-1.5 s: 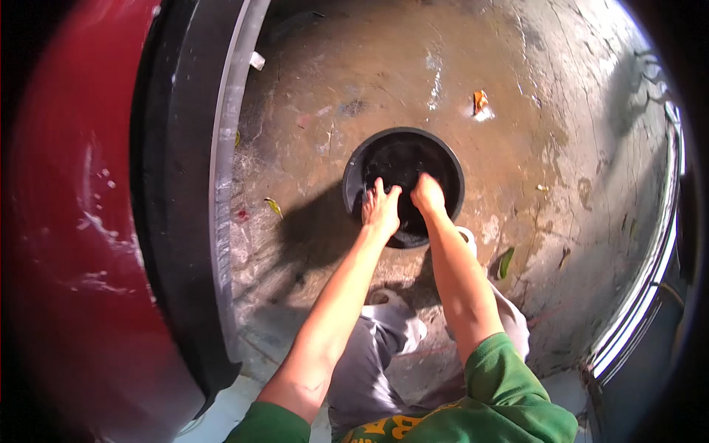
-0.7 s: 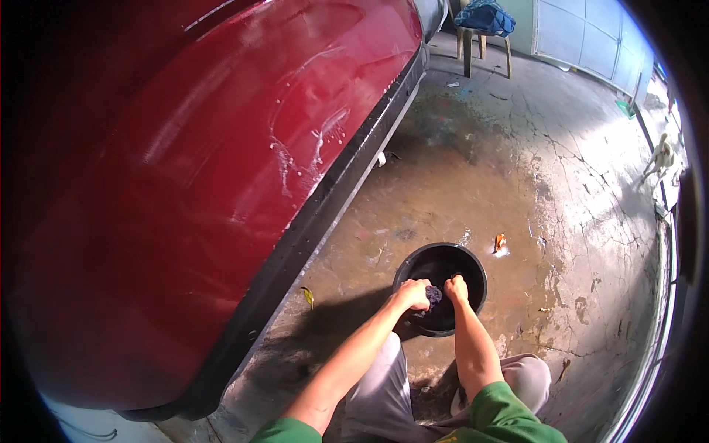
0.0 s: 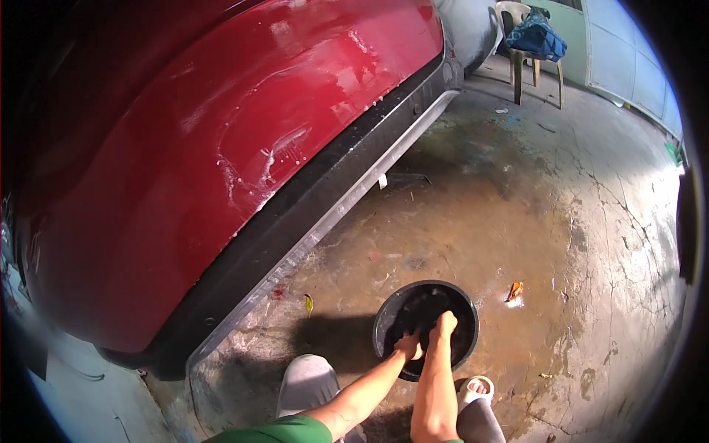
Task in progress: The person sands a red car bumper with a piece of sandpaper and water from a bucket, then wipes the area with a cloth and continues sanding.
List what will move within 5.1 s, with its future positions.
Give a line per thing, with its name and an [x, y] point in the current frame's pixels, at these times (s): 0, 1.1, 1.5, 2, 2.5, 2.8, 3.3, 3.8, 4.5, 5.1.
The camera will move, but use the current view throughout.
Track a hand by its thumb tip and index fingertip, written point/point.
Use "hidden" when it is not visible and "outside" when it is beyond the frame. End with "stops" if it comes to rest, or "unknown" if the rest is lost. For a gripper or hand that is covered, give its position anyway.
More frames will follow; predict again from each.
black sandpaper with yellow backing: hidden [434, 252] [421, 254] [429, 308] [418, 309] [412, 309] [423, 277] [440, 221] [248, 191] [283, 167]
dark wet cloth: [411, 333] [297, 85] [386, 27] [414, 299] hidden hidden hidden hidden hidden hidden
left hand: [421, 350]/[419, 325] [288, 106]/[303, 78] [393, 34]/[397, 17] [402, 300]/[416, 285] [324, 152]/[340, 110] [293, 167]/[313, 126] [391, 87]/[402, 62] [207, 61]/[225, 24] [194, 41]/[209, 14] [195, 40]/[198, 23]
right hand: [442, 314]/[437, 313] [450, 259]/[452, 245] [438, 261]/[439, 248] [433, 305]/[431, 304] [415, 307]/[418, 304] [424, 305]/[425, 306] [430, 326]/[433, 328] [430, 231]/[444, 231] [263, 219]/[259, 170] [282, 210]/[302, 148]

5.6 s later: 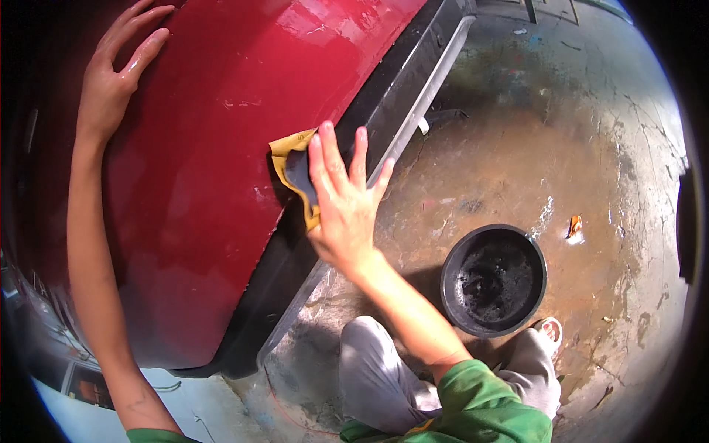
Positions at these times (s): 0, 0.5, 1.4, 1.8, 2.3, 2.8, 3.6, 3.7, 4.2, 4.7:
black sandpaper with yellow backing: [299, 173] [277, 156] [345, 77] [458, 50] [358, 55] [289, 145] [359, 50] [289, 130] [292, 146] [383, 27]
left hand: [157, 41]/[163, 11] [149, 43]/[156, 17] [158, 34]/[168, 7] [150, 37]/[160, 13] [159, 29]/[168, 7] [149, 37]/[155, 18] [141, 36]/[150, 19] [150, 34]/[159, 18] [148, 38]/[155, 21] [157, 22]/[166, 5]
right hand: [321, 201]/[315, 132] [304, 199]/[290, 131] [345, 131]/[365, 63] [441, 61]/[446, 51] [333, 85]/[370, 50] [280, 183]/[307, 125] [360, 97]/[374, 39] [307, 179]/[311, 105] [295, 183]/[312, 121] [362, 81]/[393, 35]

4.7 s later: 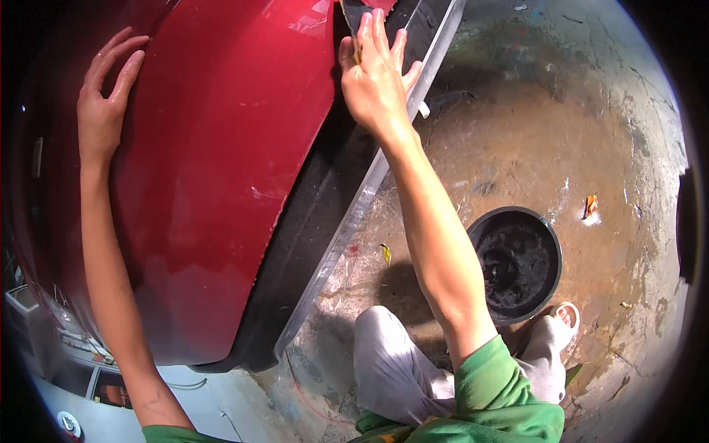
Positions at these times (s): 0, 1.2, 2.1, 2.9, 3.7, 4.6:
black sandpaper with yellow backing: [354, 19] [362, 5] [264, 183] [323, 85] [383, 16] [357, 5]
left hand: [136, 56]/[141, 38] [139, 61]/[142, 40] [127, 75]/[133, 54] [135, 79]/[138, 55] [324, 162]/[337, 111] [125, 103]/[127, 66]
right hand: [342, 75]/[366, 25] [361, 47]/[373, 2] [297, 217]/[276, 159] [334, 134]/[337, 74] [387, 56]/[390, 13] [360, 51]/[370, 1]

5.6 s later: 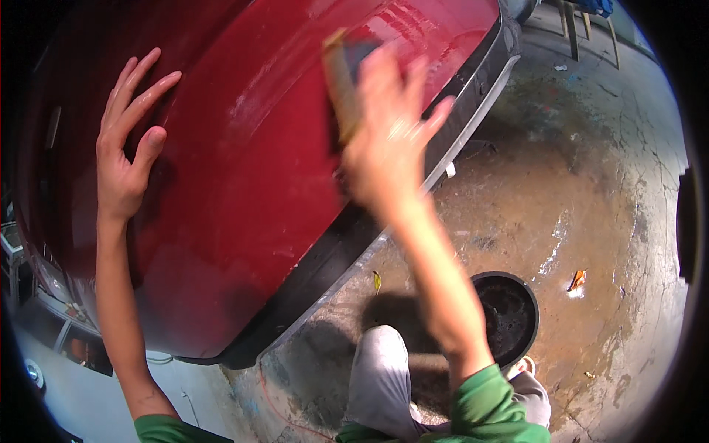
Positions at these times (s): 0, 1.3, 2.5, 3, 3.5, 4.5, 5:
black sandpaper with yellow backing: [351, 80] [469, 27] [396, 114] [310, 136] [303, 151] [321, 144] [373, 122]
left hand: [170, 129]/[173, 76] [177, 121]/[180, 68] [313, 160]/[344, 114] [173, 97]/[175, 41] [186, 88]/[186, 36] [225, 67]/[228, 28] [214, 74]/[222, 31]
right hand: [360, 124]/[371, 62] [450, 68]/[468, 26] [386, 134]/[410, 86] [342, 164]/[339, 97] [340, 178]/[322, 118] [351, 186]/[331, 126] [373, 172]/[395, 114]

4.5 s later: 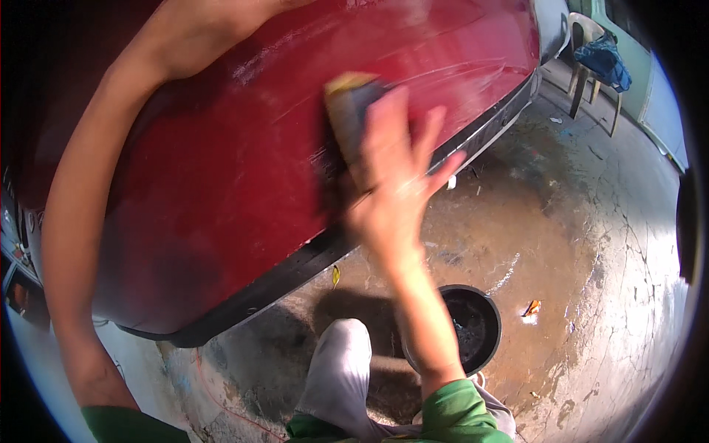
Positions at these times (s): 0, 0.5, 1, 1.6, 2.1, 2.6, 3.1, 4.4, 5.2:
black sandpaper with yellow backing: [354, 120] [410, 116] [501, 70] [398, 51] [391, 65] [467, 91] [507, 90] [329, 180] [313, 147]
right hand: [369, 170]/[375, 105] [393, 162]/[434, 115] [469, 103]/[504, 80] [399, 85]/[447, 40] [401, 102]/[442, 58] [431, 134]/[479, 101] [465, 114]/[502, 92] [330, 204]/[374, 158] [330, 180]/[362, 118]

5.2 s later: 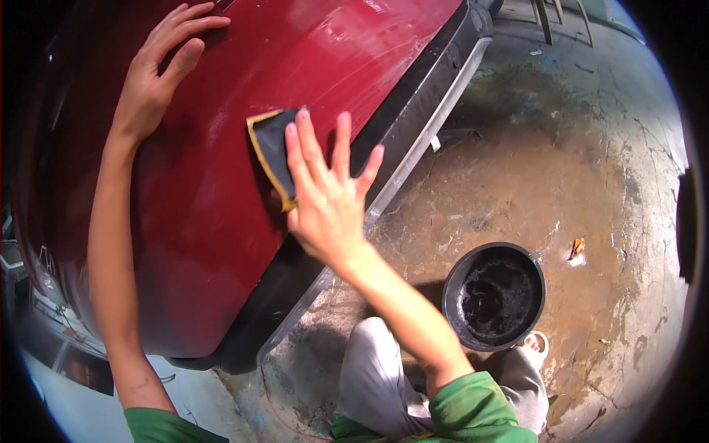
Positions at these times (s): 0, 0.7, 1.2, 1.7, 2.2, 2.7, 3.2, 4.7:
black sandpaper with yellow backing: [275, 153] [401, 30] [410, 39] [349, 67] [355, 1] [381, 21] [424, 42] [550, 113]
left hand: [201, 45]/[218, 20] [212, 45]/[224, 19] [216, 47]/[223, 22] unknown
right hand: [302, 175]/[302, 114] [384, 71]/[411, 33] [401, 68]/[432, 37] [358, 90]/[380, 39] [358, 31]/outside [369, 67]/[388, 23] [391, 89]/[414, 51] [539, 106]/[522, 115]

